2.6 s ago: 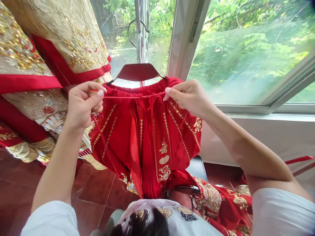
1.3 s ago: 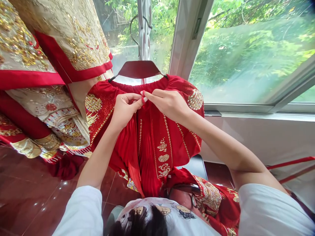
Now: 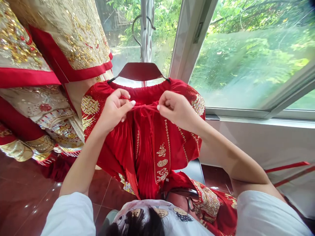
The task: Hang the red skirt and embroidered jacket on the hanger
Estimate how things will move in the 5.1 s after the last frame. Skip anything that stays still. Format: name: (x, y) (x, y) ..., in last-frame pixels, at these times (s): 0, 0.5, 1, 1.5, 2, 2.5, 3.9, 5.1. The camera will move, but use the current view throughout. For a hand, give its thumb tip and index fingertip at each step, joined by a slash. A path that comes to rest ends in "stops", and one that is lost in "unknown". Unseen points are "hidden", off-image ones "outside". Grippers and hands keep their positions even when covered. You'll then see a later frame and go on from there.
left hand: (138, 107)/(130, 101) (132, 112)/(127, 111) (108, 100)/(112, 88) (104, 82)/(105, 81) (104, 89)/(107, 84) (115, 114)/(113, 114) (145, 125)/(146, 124) (146, 128)/(146, 134)
right hand: (158, 108)/(160, 108) (164, 105)/(165, 107) (180, 99)/(177, 81) (190, 79)/(193, 93) (188, 89)/(182, 84) (197, 94)/(196, 97) (147, 118)/(146, 123) (152, 111)/(153, 118)

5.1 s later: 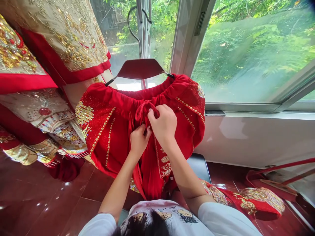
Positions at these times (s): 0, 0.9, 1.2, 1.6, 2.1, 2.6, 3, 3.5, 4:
red skirt with gold trim: (147, 139) (146, 140) (146, 134) (148, 134) (146, 131) (144, 131) (148, 138) (141, 142) (141, 142)
red jacket with gold embroidery: (224, 198) (224, 198) (224, 198) (224, 198) (224, 198) (224, 198) (224, 198) (230, 200) (241, 201)
left hand: (148, 128)/(147, 134) (147, 128)/(147, 135) (149, 129)/(148, 135) (107, 100)/(95, 81) (106, 108)/(89, 94) (116, 131)/(115, 135) (120, 130)/(120, 134) (191, 182)/(195, 173) (194, 179)/(200, 176)
right hand: (153, 110)/(155, 117) (156, 112)/(151, 117) (159, 129)/(157, 126) (191, 86)/(187, 81) (200, 103)/(210, 86) (184, 128)/(183, 135) (179, 125)/(174, 127) (227, 189)/(229, 176) (224, 199)/(216, 188)

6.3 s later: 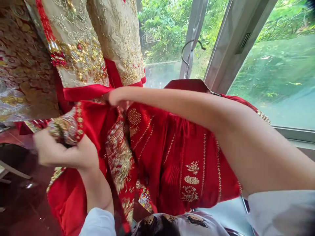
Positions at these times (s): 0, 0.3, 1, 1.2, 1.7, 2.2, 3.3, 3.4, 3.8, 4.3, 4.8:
red jacket with gold embroidery: hidden (113, 138) (139, 107) (165, 136) (166, 156) (174, 151) (191, 149) (191, 149) (191, 146) (178, 135) (171, 137)

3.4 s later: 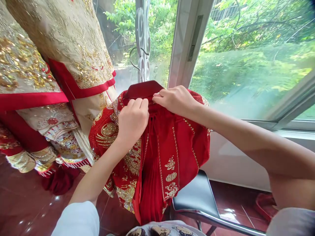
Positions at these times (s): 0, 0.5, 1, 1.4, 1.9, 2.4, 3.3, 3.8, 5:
red jacket with gold embroidery: (121, 151) (118, 147) (116, 137) (115, 139) (125, 147) (124, 148) (124, 145) (123, 140) (124, 141)
dark red hanger with metal hook: (146, 89) (146, 89) (144, 88) (144, 89) (152, 87) (155, 91) (138, 89) (135, 88) (133, 88)
left hand: (144, 109)/(145, 105) (152, 105)/(152, 107) (165, 94)/(167, 96) (169, 92)/(170, 93) (154, 81)/(156, 82) (158, 81)/(162, 81) (157, 76)/(163, 72) (158, 73)/(161, 70) (162, 74)/(166, 70)
right hand: (159, 96)/(160, 103) (178, 80)/(170, 83) (160, 91)/(171, 99) (161, 96)/(166, 101) (163, 79)/(162, 86) unknown

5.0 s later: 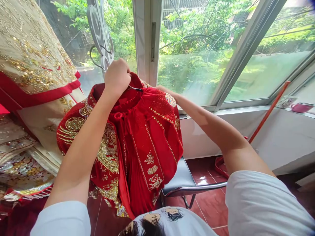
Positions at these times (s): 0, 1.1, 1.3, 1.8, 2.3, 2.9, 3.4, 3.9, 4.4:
red jacket with gold embroidery: (101, 147) (100, 142) (101, 142) (103, 142) (121, 140) (123, 149) (121, 146) (122, 145) (121, 141)
dark red hanger with metal hook: (100, 90) (109, 91) stops
right hand: (153, 91)/(153, 91) (153, 135)/(145, 125) (168, 117)/(165, 115) (164, 130)/(160, 122) (171, 108)/(166, 103) (153, 95)/(150, 103) (147, 111)/(152, 97) (126, 92)/(132, 98) (127, 84)/(144, 91)

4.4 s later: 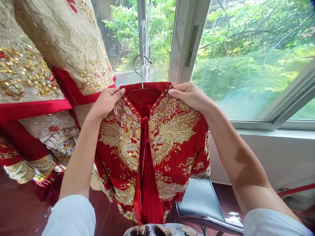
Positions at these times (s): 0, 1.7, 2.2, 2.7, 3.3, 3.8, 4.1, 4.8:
red jacket with gold embroidery: (148, 144) (146, 138) (145, 137) (146, 133) (146, 136) (144, 135) (145, 134) (147, 133)
left hand: (127, 88)/(122, 101) (117, 186)/(118, 190) (132, 197)/(129, 195) (149, 218)/(142, 210) (157, 212)/(151, 208) (156, 209)/(151, 206) stops
right hand: (165, 89)/(181, 97) (179, 188)/(187, 186) (168, 207)/(165, 197) (161, 213)/(163, 197) (163, 214)/(163, 196) (163, 212)/(164, 194) (161, 207)/(163, 194) (154, 211)/(158, 218)

